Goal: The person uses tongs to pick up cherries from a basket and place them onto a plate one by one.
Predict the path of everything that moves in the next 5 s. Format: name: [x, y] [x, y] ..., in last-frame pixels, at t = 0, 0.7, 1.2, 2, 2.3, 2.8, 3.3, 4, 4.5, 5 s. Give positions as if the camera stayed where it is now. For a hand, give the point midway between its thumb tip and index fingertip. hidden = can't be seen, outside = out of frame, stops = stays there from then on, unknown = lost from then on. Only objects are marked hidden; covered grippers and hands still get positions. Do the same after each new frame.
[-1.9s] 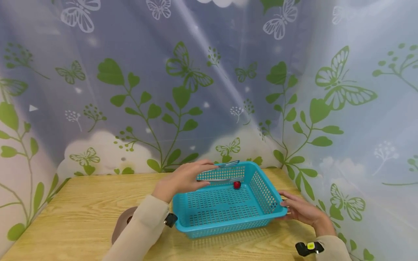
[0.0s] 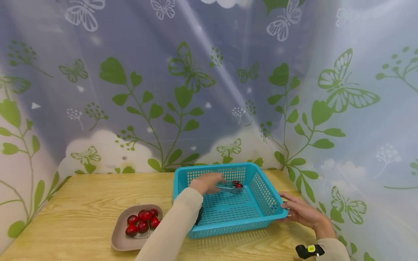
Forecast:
metal tongs: [227, 186] [227, 186] [224, 182] [221, 174] [219, 174] [211, 175] [194, 175] [157, 189] [138, 207] [127, 221]
red cherry: [238, 186] [239, 187] [237, 180] [238, 170] [237, 170] [231, 170] [216, 169] [181, 178] [163, 195] [153, 210]
left hand: [223, 184] [225, 185] [221, 181] [216, 175] [214, 175] [206, 176] [191, 177] [157, 191] [136, 208] [127, 221]

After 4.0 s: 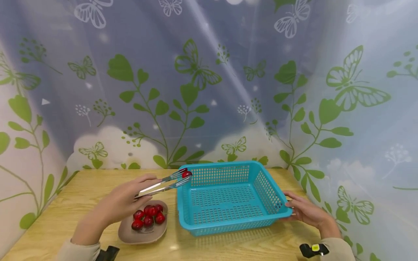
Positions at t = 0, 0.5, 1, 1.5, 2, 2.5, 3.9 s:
metal tongs: [163, 186] [144, 202] [134, 216] [134, 225] [134, 225] [129, 216] [106, 203]
red cherry: [187, 175] [168, 191] [158, 205] [156, 215] [154, 229] stops
left hand: [163, 187] [142, 204] [133, 216] [132, 225] [134, 226] [127, 215] [110, 203]

